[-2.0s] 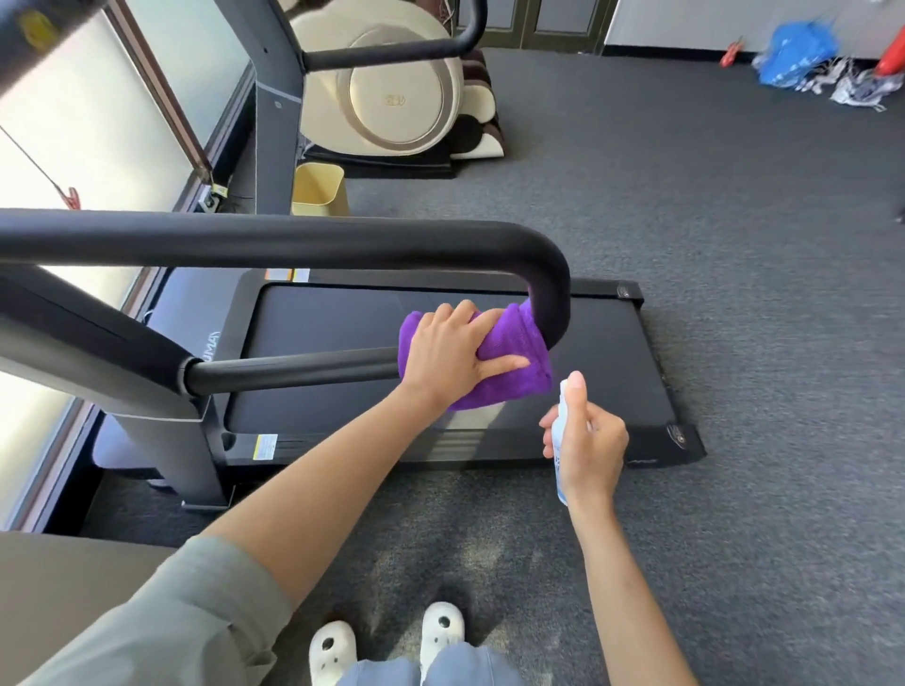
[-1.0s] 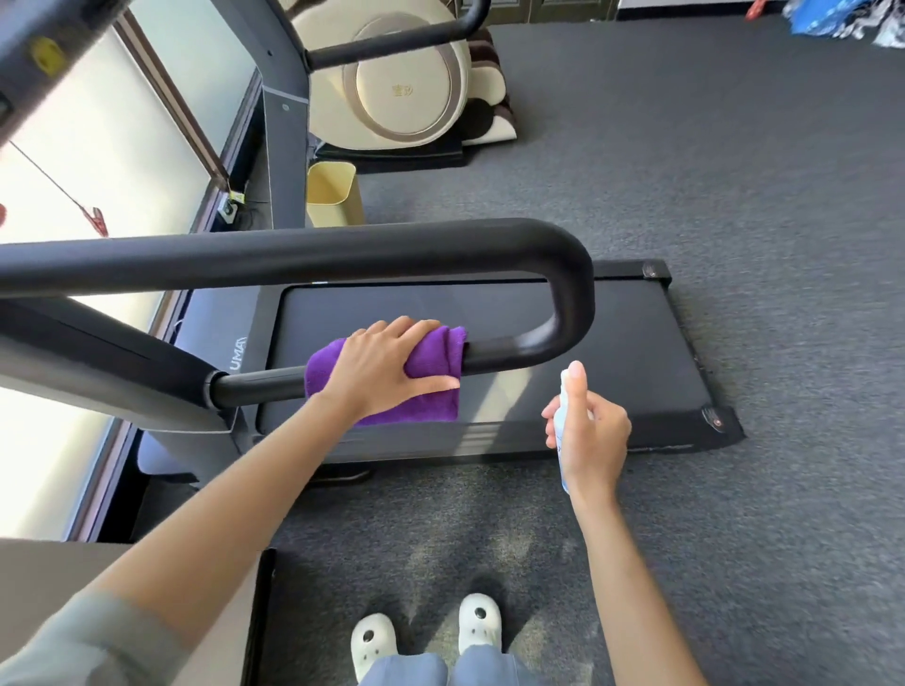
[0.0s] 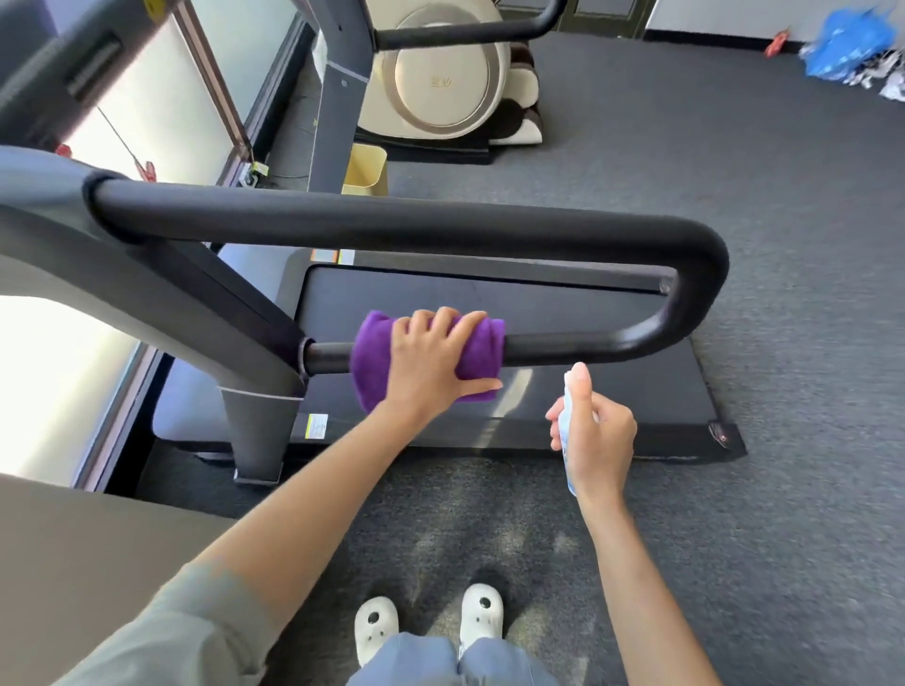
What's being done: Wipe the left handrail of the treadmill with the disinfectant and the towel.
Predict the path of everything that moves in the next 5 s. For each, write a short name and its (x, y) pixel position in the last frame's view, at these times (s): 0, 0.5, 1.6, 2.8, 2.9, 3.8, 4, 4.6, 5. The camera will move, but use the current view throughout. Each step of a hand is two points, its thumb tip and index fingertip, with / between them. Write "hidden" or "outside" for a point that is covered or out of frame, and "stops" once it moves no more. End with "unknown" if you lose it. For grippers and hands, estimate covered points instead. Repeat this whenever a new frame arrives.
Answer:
purple towel: (426, 359) (370, 359) (435, 356) (494, 354) (441, 353) (381, 375) (373, 362) (432, 363) (500, 356)
small white disinfectant spray bottle: (567, 431) (535, 410) (572, 408) (665, 432) (646, 429) (569, 440) (558, 433) (600, 415) (645, 426)
left hand: (500, 385)/(471, 317) (396, 393)/(392, 320) (497, 362)/(465, 329) (550, 358)/(506, 329) (490, 346)/(442, 336) (342, 355)/(338, 369) (337, 328)/(344, 360) (410, 321)/(396, 356) (489, 316)/(459, 363)
right hand: (580, 369)/(552, 427) (542, 353)/(520, 415) (582, 352)/(557, 418) (684, 367)/(638, 419) (662, 366)/(621, 419) (566, 379)/(548, 432) (557, 376)/(537, 427) (599, 354)/(577, 409) (653, 367)/(619, 417)

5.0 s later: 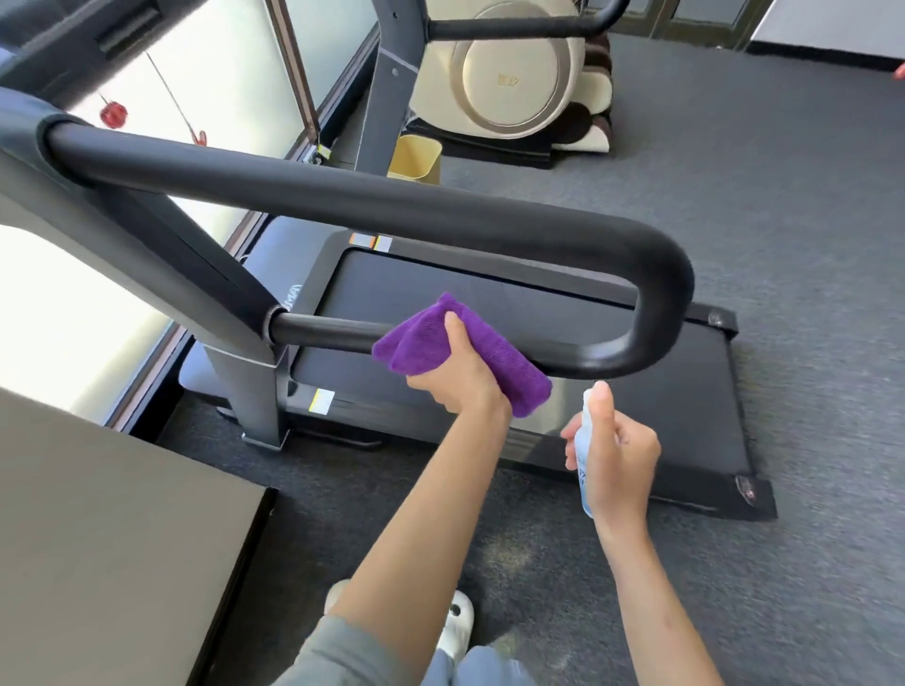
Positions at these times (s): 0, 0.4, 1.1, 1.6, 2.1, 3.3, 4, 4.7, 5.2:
purple towel: (461, 355) (542, 366) (396, 380) (235, 192) (199, 186) (309, 206) (539, 248) (667, 311) (677, 323)
small white disinfectant spray bottle: (584, 453) (656, 475) (570, 457) (478, 416) (457, 372) (552, 378) (759, 402) (854, 366) (808, 315)
left hand: (450, 311)/(423, 356) (528, 315)/(498, 355) (361, 327)/(367, 331) (153, 122)/(195, 180) (130, 115)/(166, 184) (289, 135)/(262, 206) (556, 171)/(473, 240) (723, 250)/(625, 262) (716, 267)/(632, 279)
right hand: (599, 389)/(564, 439) (680, 407)/(629, 452) (587, 386)/(546, 438) (489, 345)/(464, 402) (468, 300)/(446, 372) (577, 310)/(540, 396) (774, 323)/(725, 412) (872, 274)/(812, 369) (829, 233)/(759, 316)

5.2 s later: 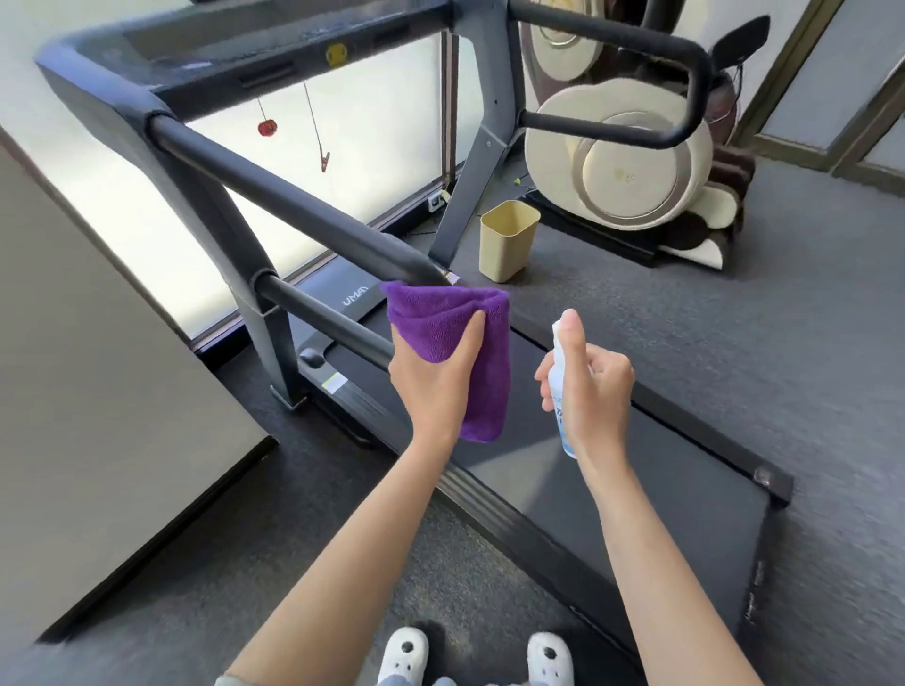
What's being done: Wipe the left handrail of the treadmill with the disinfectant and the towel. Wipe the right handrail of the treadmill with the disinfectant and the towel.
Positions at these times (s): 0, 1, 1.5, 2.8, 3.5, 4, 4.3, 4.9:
purple towel: (455, 354) (469, 371) (450, 368) (236, 278) (184, 274) (169, 268) (179, 273) (251, 314)
small white disinfectant spray bottle: (561, 388) (528, 266) (472, 231) hidden (247, 294) (267, 326) (296, 341) (399, 401)
left hand: (482, 314)/(442, 310) (468, 333)/(425, 327) (453, 331)/(410, 328) (237, 239)/(234, 240) (197, 244)/(203, 239) (176, 240)/(194, 238) (187, 243)/(209, 245) (258, 287)/(277, 284)
right hand: (568, 314)/(542, 382) (478, 189)/(503, 267) (433, 143)/(451, 236) (217, 36)/(309, 125) (225, 236)/(268, 316) (279, 264)/(265, 321) (318, 286)/(293, 336) (411, 345)/(394, 395)

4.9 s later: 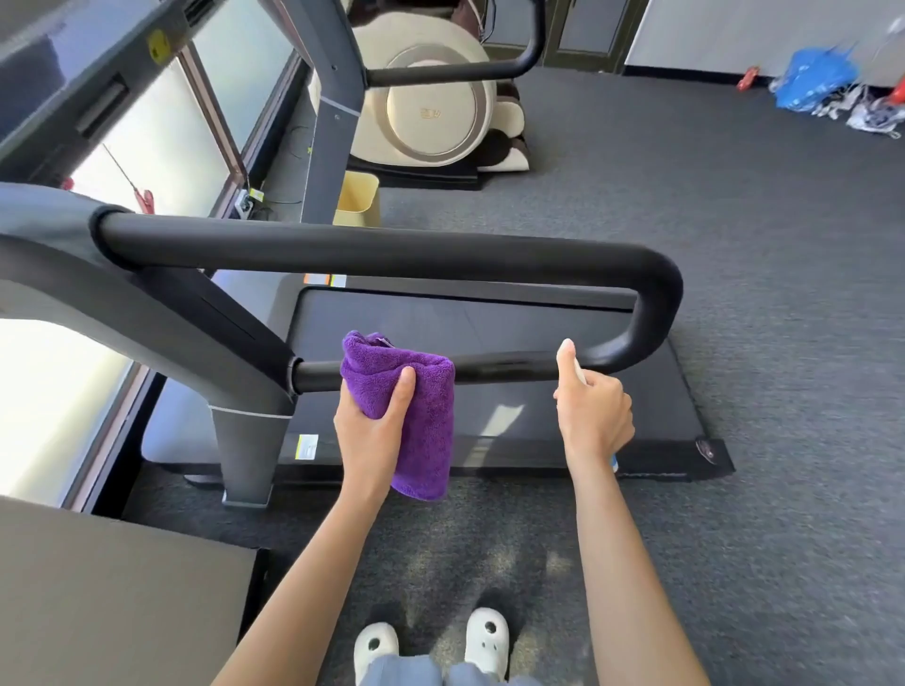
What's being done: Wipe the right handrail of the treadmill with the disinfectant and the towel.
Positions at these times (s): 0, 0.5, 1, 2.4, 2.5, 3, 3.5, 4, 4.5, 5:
purple towel: (404, 409) (353, 354) (358, 372) (359, 372) (398, 371) (437, 374) (558, 370) (489, 372) (607, 344) (558, 360)
small white disinfectant spray bottle: (588, 395) (541, 382) (524, 383) (567, 420) (576, 423) (617, 423) (683, 442) (680, 447) (700, 431) (716, 445)
left hand: (410, 373)/(392, 361) (395, 339)/(350, 303) (396, 339)/(383, 323) (393, 329)/(375, 360) (435, 330)/(418, 357) (479, 385)/(455, 336) (612, 372)/(588, 320) (538, 354)/(511, 334) (603, 289)/(605, 323) (608, 382)/(562, 327)
right hand: (572, 340)/(560, 395) (519, 340)/(525, 391) (495, 344)/(508, 395) (566, 354)/(550, 415) (574, 357)/(558, 419) (619, 354)/(594, 415) (693, 373)/(655, 432) (689, 382)/(651, 440) (715, 363)/(669, 419) (731, 376)/(683, 433)

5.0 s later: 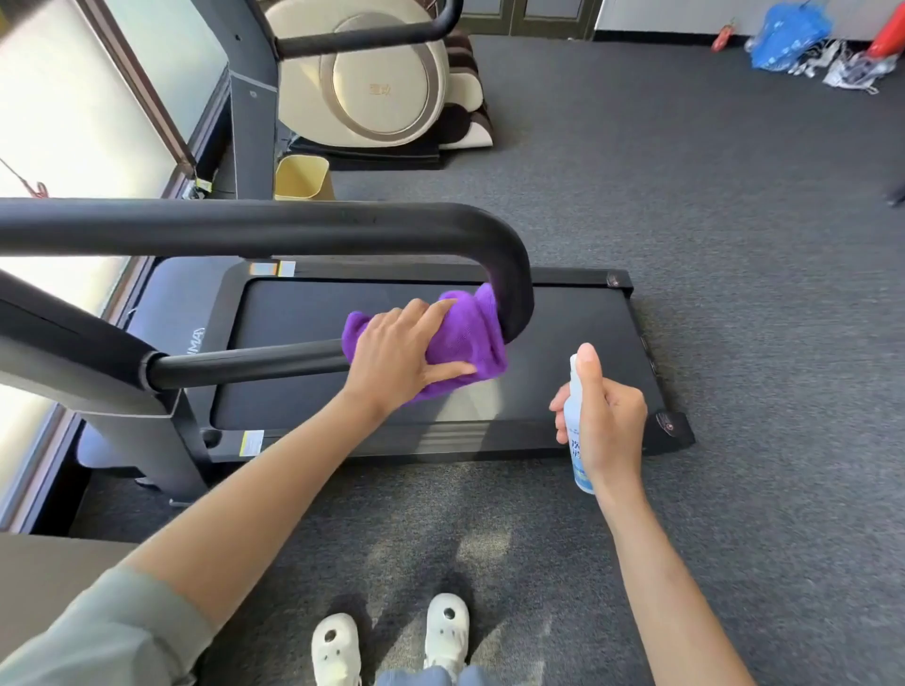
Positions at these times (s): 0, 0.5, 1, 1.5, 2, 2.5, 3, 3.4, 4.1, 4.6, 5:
purple towel: (431, 341) (435, 345) (269, 364) (261, 377) (231, 364) (268, 366) (334, 358) (372, 348) (368, 353) (144, 371) (29, 233)
small white disinfectant spray bottle: (577, 424) (544, 423) (514, 415) (447, 420) (424, 422) (431, 413) (467, 414) (508, 407) (520, 401) (421, 411) (318, 368)
left hand: (477, 361)/(442, 304) (503, 368)/(471, 299) (331, 379)/(297, 330) (268, 347)/(192, 358) (198, 325)/(159, 404) (236, 327)/(222, 383) (315, 320)/(301, 379) (360, 310)/(334, 366) (342, 316)/(295, 369) (123, 312)/(61, 289) (32, 148)/outside
right hand: (584, 348)/(553, 412) (546, 348)/(524, 412) (514, 343)/(495, 410) (435, 352)/(442, 424) (410, 357)/(413, 423) (414, 352)/(420, 415) (453, 358)/(454, 417) (501, 351)/(494, 410) (515, 348)/(508, 407) (406, 358)/(414, 424) (298, 308)/(312, 386)

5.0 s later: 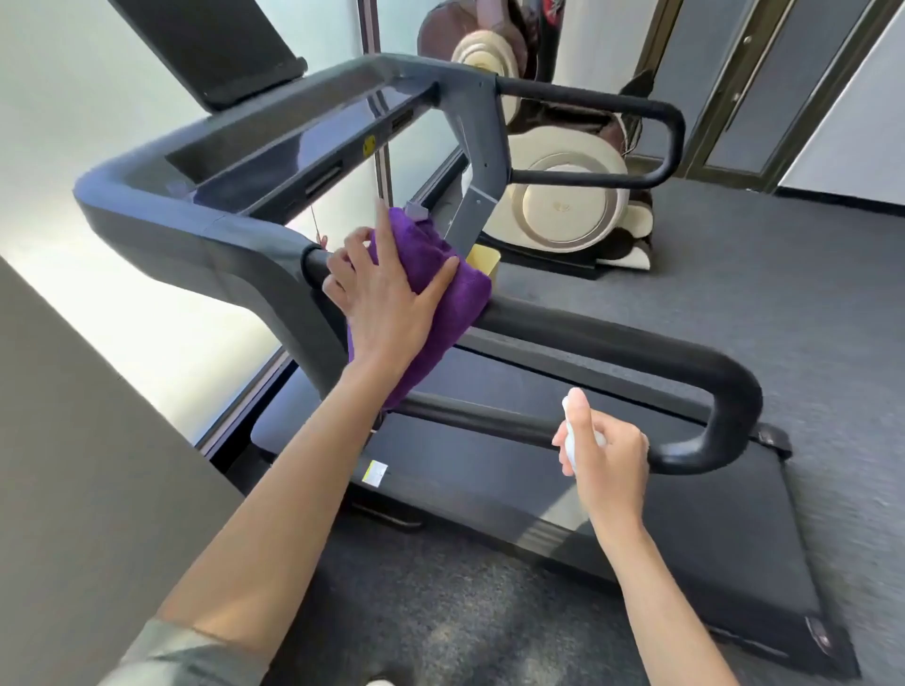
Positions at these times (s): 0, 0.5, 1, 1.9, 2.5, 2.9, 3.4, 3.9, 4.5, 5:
purple towel: (421, 297) (385, 285) (397, 295) (459, 316) (462, 316) (446, 309) (511, 325) (701, 378) (647, 359) (558, 338)
small white disinfectant spray bottle: (574, 443) (555, 422) (521, 411) (554, 424) (580, 440) (648, 456) (729, 483) (843, 548) (797, 529) (694, 490)
left hand: (453, 253)/(379, 200) (410, 212)/(394, 216) (435, 243)/(408, 256) (514, 283)/(478, 282) (526, 275)/(480, 297) (510, 269)/(483, 295) (585, 290)/(530, 304) (794, 409)/(736, 381) (760, 344)/(686, 342) (651, 320)/(605, 311)
right hand: (580, 395)/(557, 454) (557, 376)/(544, 445) (520, 365)/(509, 430) (554, 376)/(537, 437) (587, 393)/(562, 452) (661, 410)/(627, 473) (745, 431)/(700, 490) (884, 490)/(804, 541) (833, 472)/(761, 523) (713, 431)/(673, 498)

